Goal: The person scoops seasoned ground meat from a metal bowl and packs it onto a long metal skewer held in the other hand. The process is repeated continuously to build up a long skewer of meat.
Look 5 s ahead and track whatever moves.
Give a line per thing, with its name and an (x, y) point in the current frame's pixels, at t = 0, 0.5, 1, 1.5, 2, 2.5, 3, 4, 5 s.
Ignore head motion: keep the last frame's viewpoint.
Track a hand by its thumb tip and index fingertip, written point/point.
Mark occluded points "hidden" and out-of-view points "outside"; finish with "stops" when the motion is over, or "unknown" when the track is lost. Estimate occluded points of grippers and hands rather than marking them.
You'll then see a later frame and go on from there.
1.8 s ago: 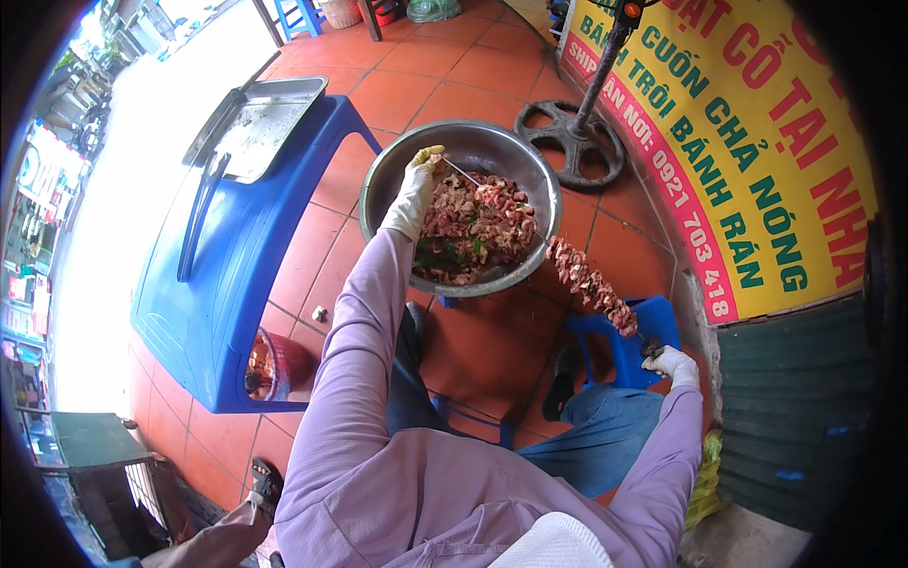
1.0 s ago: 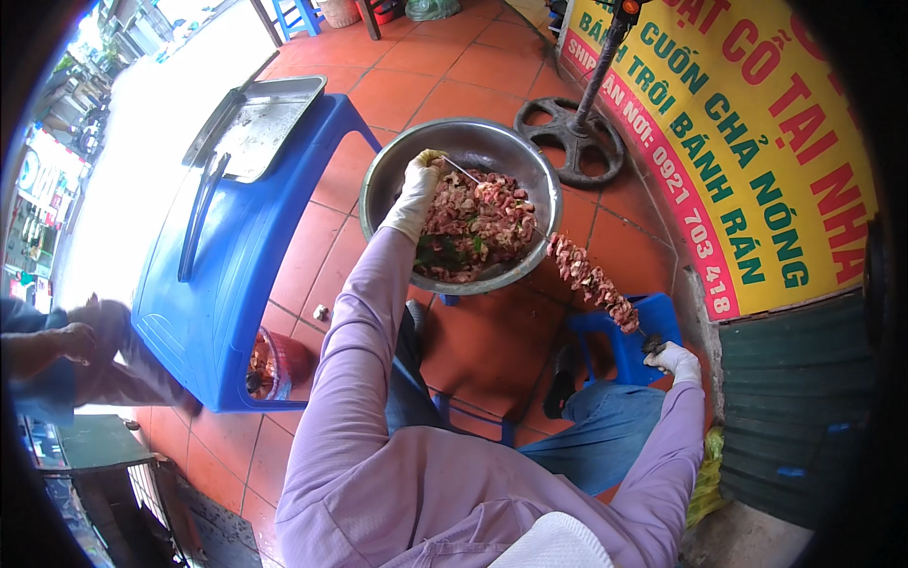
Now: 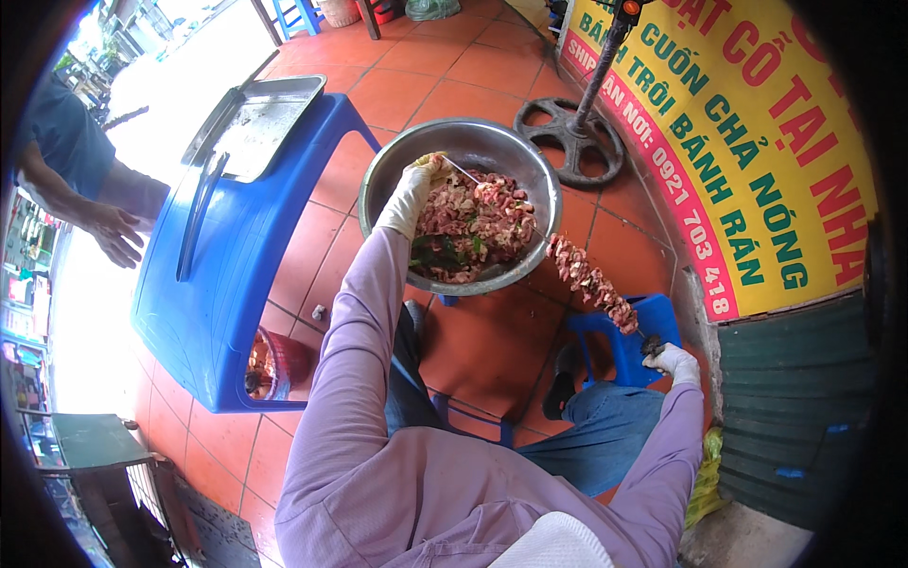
left hand: (436, 157)/(444, 155) (436, 156)/(439, 146) (444, 158)/(445, 155) (437, 149)/(439, 151) (453, 153)/(461, 155) (464, 194)/(453, 189) (441, 225)/(446, 219) (431, 163)/(441, 158) (436, 147)/(445, 145)

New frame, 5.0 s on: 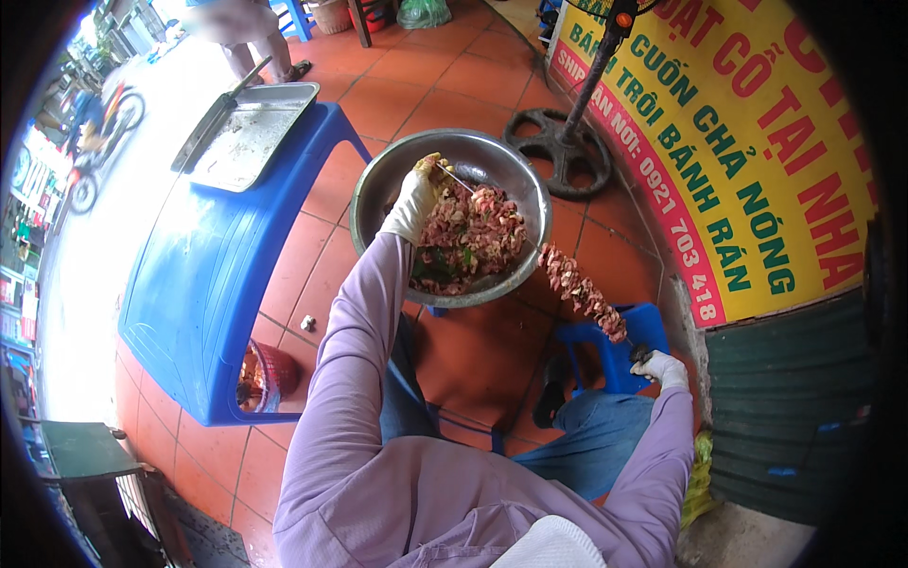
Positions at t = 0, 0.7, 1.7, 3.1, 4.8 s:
left hand: (428, 157)/(437, 155) (447, 161)/(455, 162) (474, 186)/(485, 188) (427, 185)/(431, 180) (441, 171)/(449, 169)

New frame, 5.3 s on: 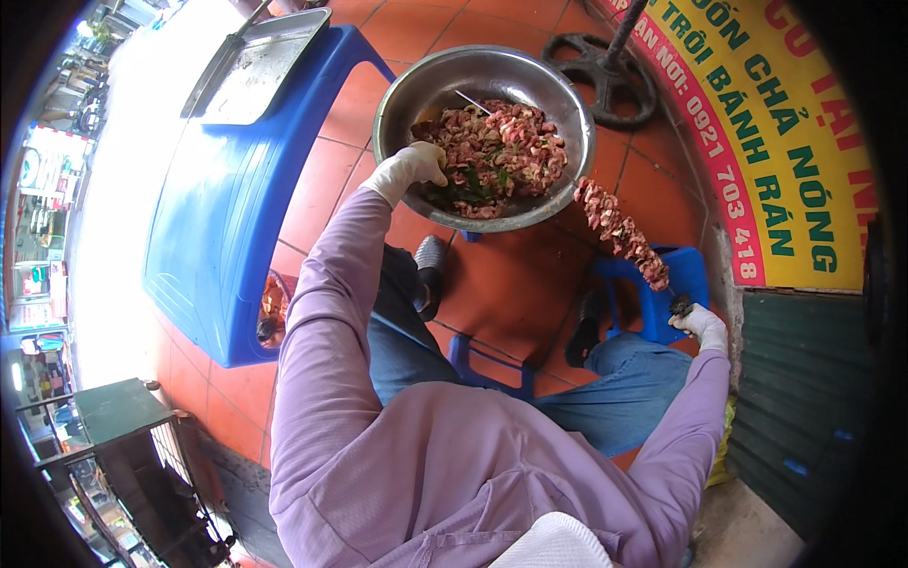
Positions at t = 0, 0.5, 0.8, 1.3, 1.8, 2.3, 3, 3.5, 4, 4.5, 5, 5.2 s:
left hand: (442, 181)/(439, 170) (448, 110)/(459, 105) (451, 89)/(456, 79) (454, 95)/(455, 92) (485, 114)/(488, 110) (462, 142)/(459, 126) (454, 100)/(457, 89) (455, 89)/(459, 80) (456, 82)/(465, 77) (456, 80)/(465, 82) (505, 105)/(518, 109) (460, 114)/(463, 109)

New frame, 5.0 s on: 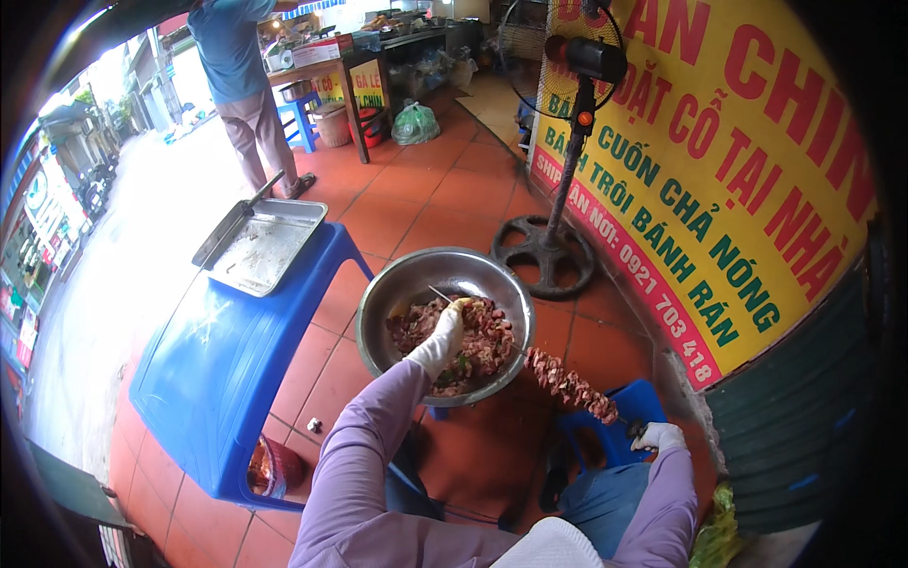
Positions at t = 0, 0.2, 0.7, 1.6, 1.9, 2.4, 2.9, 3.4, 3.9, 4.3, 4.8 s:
left hand: (466, 297)/(477, 299) (430, 306)/(432, 302) (431, 341)/(434, 333) (425, 294)/(427, 284) (426, 283)/(420, 267) (426, 276)/(426, 269) (426, 277)/(422, 266) (440, 277)/(448, 279) (455, 302)/(459, 309) (422, 347)/(414, 340) (425, 345)/(422, 337)

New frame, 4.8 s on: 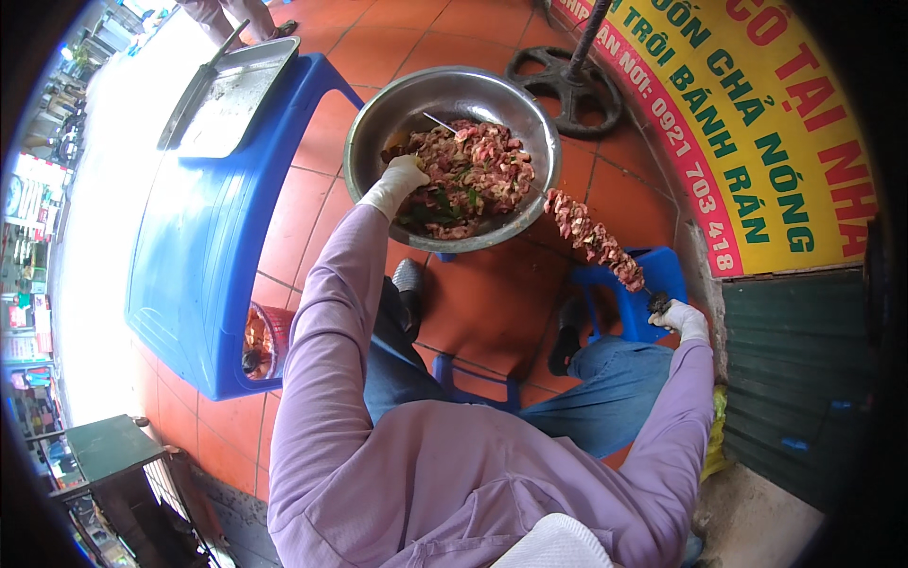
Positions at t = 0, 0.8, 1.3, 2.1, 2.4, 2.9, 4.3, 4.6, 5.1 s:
left hand: (425, 180)/(422, 171) (418, 120)/(424, 119) (419, 117)/(424, 105) (421, 114)/(426, 106) (421, 113)/(420, 106) (417, 105)/(422, 107) (418, 214)/(413, 202) (423, 186)/(422, 184) (425, 142)/(428, 136)

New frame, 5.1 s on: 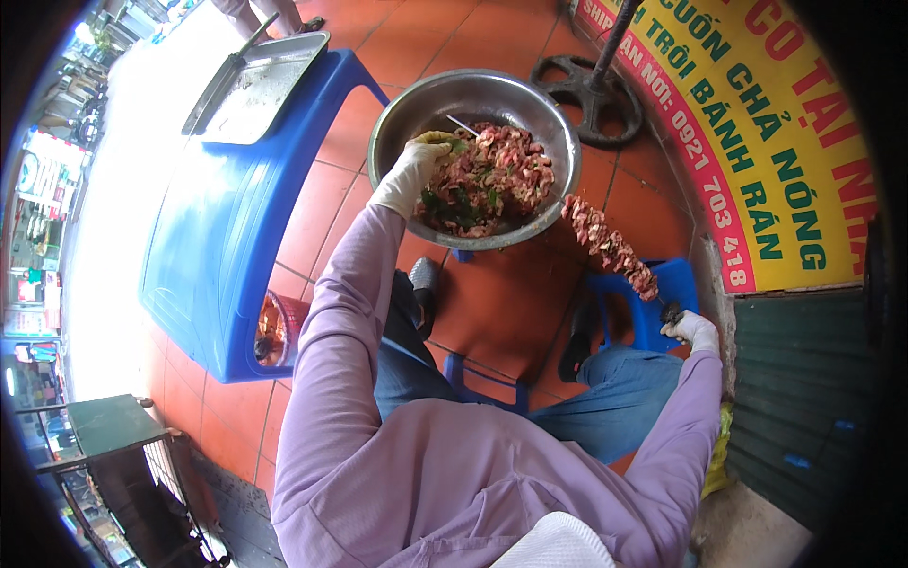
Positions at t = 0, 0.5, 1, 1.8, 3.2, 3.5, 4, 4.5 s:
left hand: (448, 143)/(451, 136) (423, 126)/(424, 119) (424, 126)/(429, 118) (439, 113)/(448, 106) (467, 132)/(479, 119) (474, 137)/(476, 122) (448, 177)/(447, 170) (449, 138)/(459, 129)

